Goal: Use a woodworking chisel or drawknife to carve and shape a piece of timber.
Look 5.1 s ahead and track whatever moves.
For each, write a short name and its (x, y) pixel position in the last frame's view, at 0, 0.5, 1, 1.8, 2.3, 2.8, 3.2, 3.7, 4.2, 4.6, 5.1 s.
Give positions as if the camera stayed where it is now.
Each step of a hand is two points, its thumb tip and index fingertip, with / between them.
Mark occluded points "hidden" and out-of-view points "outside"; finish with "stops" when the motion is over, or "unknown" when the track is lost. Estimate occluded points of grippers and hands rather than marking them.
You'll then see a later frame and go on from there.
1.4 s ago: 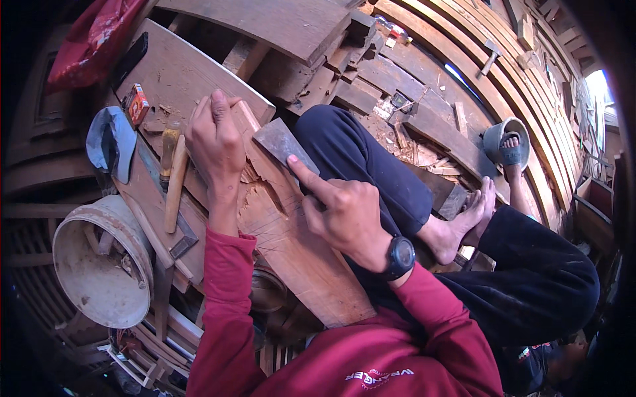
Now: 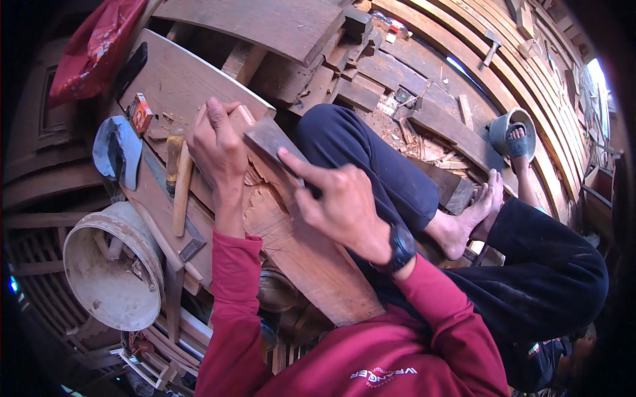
wide flat metal chisel: (279, 151) (284, 158) (279, 147) (273, 145) (283, 154) (284, 153) (276, 149) (283, 154) (276, 149) (281, 156) (266, 139)
left hand: (210, 99)/(234, 104) (210, 102)/(234, 109) (210, 99)/(234, 106) (206, 100)/(232, 106) (212, 99)/(235, 105) (211, 103)/(235, 108) (211, 99)/(235, 106) (208, 101)/(224, 97) (204, 101)/(220, 94) (207, 102)/(215, 96) (203, 101)/(207, 97)
right hand: (310, 187)/(288, 152) (314, 196)/(293, 162) (313, 183)/(291, 150) (311, 182)/(287, 148) (310, 193)/(288, 160) (311, 192)/(290, 157) (302, 187)/(281, 150) (310, 191)/(288, 156) (309, 185)/(286, 150) (307, 191)/(288, 155) (294, 174)/(278, 142)

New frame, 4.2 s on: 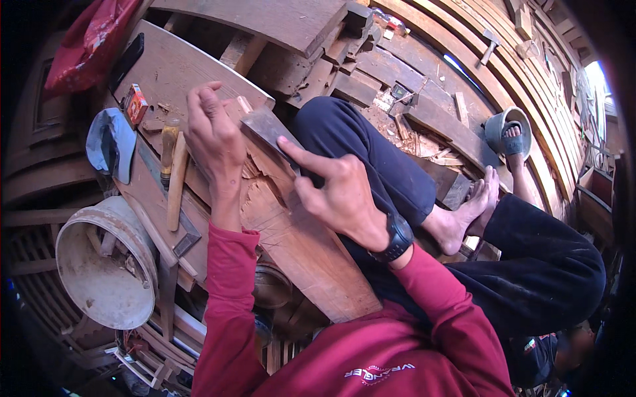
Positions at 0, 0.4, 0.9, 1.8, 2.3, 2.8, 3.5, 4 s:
wide flat metal chisel: (275, 140) (280, 147) (265, 130) (281, 139) (276, 121) (302, 110) (356, 266) (368, 283)
left hand: (202, 89)/(218, 84) (206, 91)/(213, 86) (202, 90)/(205, 87) (202, 92)/(211, 88) (203, 89)/(212, 86) (205, 91)/(217, 88) (234, 82)/(222, 90) (234, 77)/(217, 87)
right hand: (308, 177)/(286, 142) (307, 183)/(287, 146) (293, 165)/(277, 133) (302, 177)/(287, 141) (301, 162)/(280, 123) (329, 148)/(331, 103) (371, 291)/(383, 283) (378, 306)/(388, 308)

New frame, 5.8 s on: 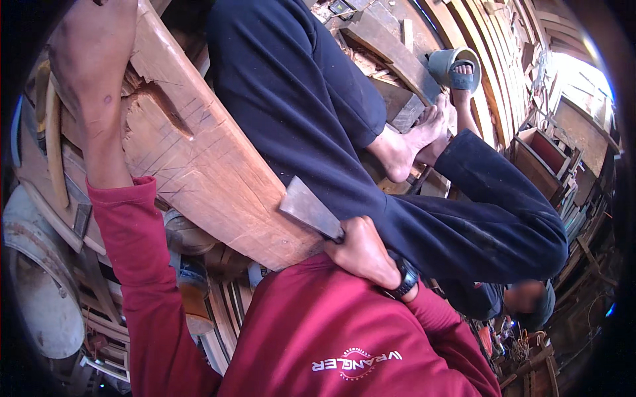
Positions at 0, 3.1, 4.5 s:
wide flat metal chisel: (315, 213) (312, 193) (311, 184)
right hand: (329, 240)/(336, 235) (328, 228)/(339, 225) (325, 221)/(337, 216)

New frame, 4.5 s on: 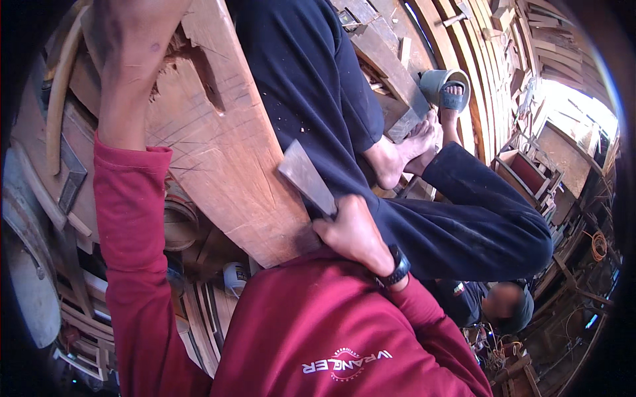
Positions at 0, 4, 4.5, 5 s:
wide flat metal chisel: (310, 182) (302, 167) (296, 190) (284, 200)
curved wooden plank with carved notch: (221, 144) hidden (207, 148) (172, 152)
right hand: (322, 218)/(332, 215) (317, 209)/(328, 204) (318, 224)/(327, 218) (314, 233)/(319, 229)

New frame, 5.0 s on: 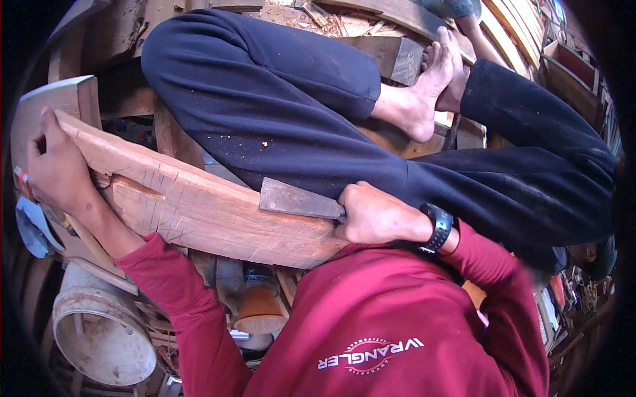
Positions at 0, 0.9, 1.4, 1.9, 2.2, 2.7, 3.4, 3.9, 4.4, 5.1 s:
wide flat metal chisel: (303, 202) (310, 207) (307, 199) (301, 203) (308, 201) (287, 191) (297, 200) (289, 191) (290, 192) (266, 176)
right hand: (343, 227)/(352, 216) (344, 227)/(353, 219) (356, 219)/(362, 211) (342, 227)/(355, 220) (344, 227)/(355, 217) (337, 220)/(348, 208) (341, 225)/(351, 214) (344, 214)/(349, 206) (336, 213)/(346, 205) (319, 212)/(336, 196)

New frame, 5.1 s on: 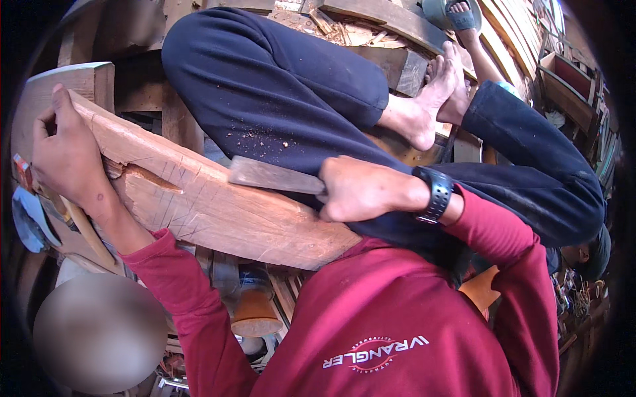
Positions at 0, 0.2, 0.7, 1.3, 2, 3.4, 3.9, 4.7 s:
wide flat metal chisel: (278, 179) (293, 186) (256, 170) (262, 173) (242, 155) (449, 71) (358, 100) (264, 140)
left hand: (64, 82)/(58, 110) (65, 83)/(60, 111) (64, 82)/(59, 111) (60, 86)/(58, 115) (64, 81)/(61, 110) (59, 88)/(60, 114) (68, 86)/(71, 117) (72, 85)/(75, 112)
right hand: (330, 215)/(345, 200) (340, 216)/(350, 202) (311, 214)/(330, 198) (313, 210)/(329, 196) (302, 191)/(318, 177) (408, 102)/(434, 116) (359, 145)/(371, 143) (314, 174)/(296, 134)

